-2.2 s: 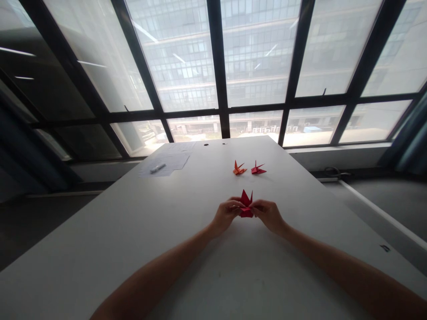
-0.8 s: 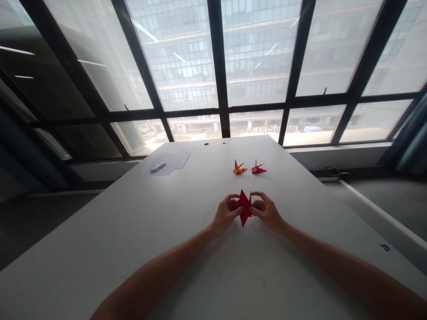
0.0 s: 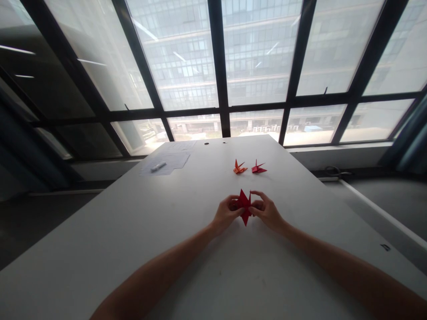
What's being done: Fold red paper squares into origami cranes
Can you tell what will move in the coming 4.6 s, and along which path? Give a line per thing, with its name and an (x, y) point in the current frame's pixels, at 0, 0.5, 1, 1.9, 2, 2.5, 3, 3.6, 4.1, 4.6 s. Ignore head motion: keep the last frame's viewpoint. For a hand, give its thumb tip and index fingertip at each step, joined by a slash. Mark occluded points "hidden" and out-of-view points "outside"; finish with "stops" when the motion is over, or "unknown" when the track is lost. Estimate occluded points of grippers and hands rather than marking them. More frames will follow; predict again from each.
left hand: (246, 208)/(243, 199) (248, 209)/(245, 200) (246, 206)/(243, 197) (247, 211)/(245, 201) (247, 211)/(246, 204) (248, 209)/(247, 209) stops
right hand: (249, 208)/(250, 194) (249, 210)/(249, 194) (250, 207)/(251, 190) (251, 206)/(252, 192) (251, 206)/(252, 193) (249, 207)/(247, 205) (249, 207)/(247, 206) stops

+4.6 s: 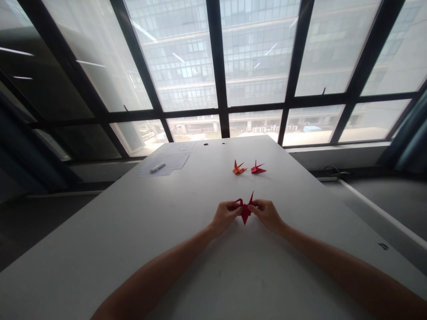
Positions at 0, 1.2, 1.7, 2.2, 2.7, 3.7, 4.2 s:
red origami paper crane: (246, 212) (246, 212) (246, 208) (246, 208) (246, 206) (220, 180) (215, 174)
left hand: (246, 207)/(247, 208) (244, 205)/(246, 208) (239, 199)/(243, 198) (248, 214)/(243, 192) (241, 212)/(237, 188) (214, 183)/(211, 178) (214, 173)/(210, 171)
right hand: (248, 206)/(247, 209) (249, 206)/(247, 210) (253, 202)/(253, 203) (250, 205)/(250, 207) (252, 205)/(250, 205) (225, 177)/(224, 177) (230, 171)/(228, 170)

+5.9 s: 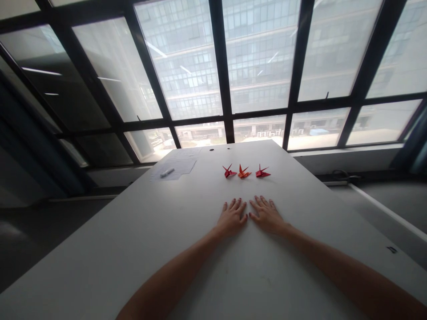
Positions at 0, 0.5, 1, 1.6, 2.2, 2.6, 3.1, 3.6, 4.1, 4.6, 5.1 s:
red origami paper crane: (229, 172) (229, 172) (229, 172) (229, 172) (229, 172) (229, 172) (229, 172) (229, 172) (229, 171) (235, 187) (249, 205)

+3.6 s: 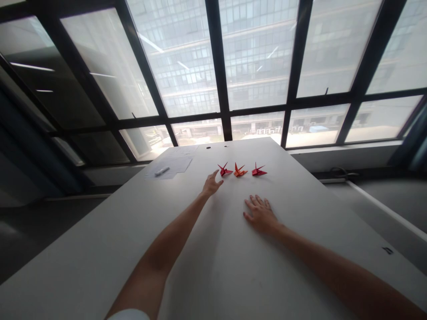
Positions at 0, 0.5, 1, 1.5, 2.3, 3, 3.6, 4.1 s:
red origami paper crane: (225, 172) (224, 170) (229, 187) (242, 206) (241, 206) stops
left hand: (222, 181)/(218, 170) (226, 174)/(224, 170) (231, 190)/(229, 187) (238, 207)/(236, 196) (238, 208)/(237, 199) (235, 205)/(236, 196) (241, 216)/(241, 209) (242, 218)/(242, 208)
right hand: (245, 213)/(245, 200) (244, 215)/(244, 201) (246, 210)/(248, 194) (246, 205)/(245, 206) stops

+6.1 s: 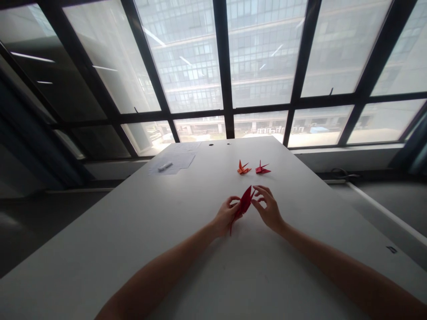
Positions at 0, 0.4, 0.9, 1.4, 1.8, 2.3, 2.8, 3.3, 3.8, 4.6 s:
red origami paper crane: (244, 204) (246, 207) (237, 203) (241, 206) (244, 203) (250, 197) (254, 196) (247, 201) (245, 207) (244, 204)
left hand: (242, 201)/(241, 200) (245, 203)/(247, 208) (235, 196)/(237, 199) (239, 198)/(238, 203) (241, 200)/(243, 202) (249, 207)/(245, 207) (254, 214)/(249, 212) (245, 203)/(244, 204) (247, 205)/(243, 205) (240, 204)/(240, 204)
right hand: (253, 199)/(253, 188) (252, 199)/(251, 197) (247, 213)/(245, 213) (247, 206)/(250, 202) (248, 203)/(245, 203) (253, 197)/(251, 198) (256, 194)/(255, 197) (250, 200)/(250, 204) (247, 205)/(246, 205) (248, 203)/(248, 206)

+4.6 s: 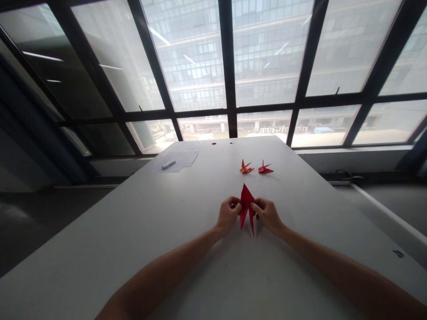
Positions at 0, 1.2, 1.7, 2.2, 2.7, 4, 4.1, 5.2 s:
red origami paper crane: (247, 204) (248, 209) (248, 208) (241, 199) (245, 212) (247, 198) (246, 200) (243, 209)
left hand: (242, 204)/(242, 204) (245, 203)/(244, 202) (242, 204)/(242, 206) (244, 200)/(239, 202) (248, 207)/(243, 189) (241, 198)/(241, 202) (241, 198)/(240, 201) (241, 202)/(243, 205)
right hand: (250, 203)/(250, 206) (255, 197)/(256, 201) (257, 199)/(258, 203) (257, 198)/(256, 195) (256, 199)/(255, 200) (262, 194)/(260, 195) (263, 192)/(262, 188) (250, 219)/(242, 216)

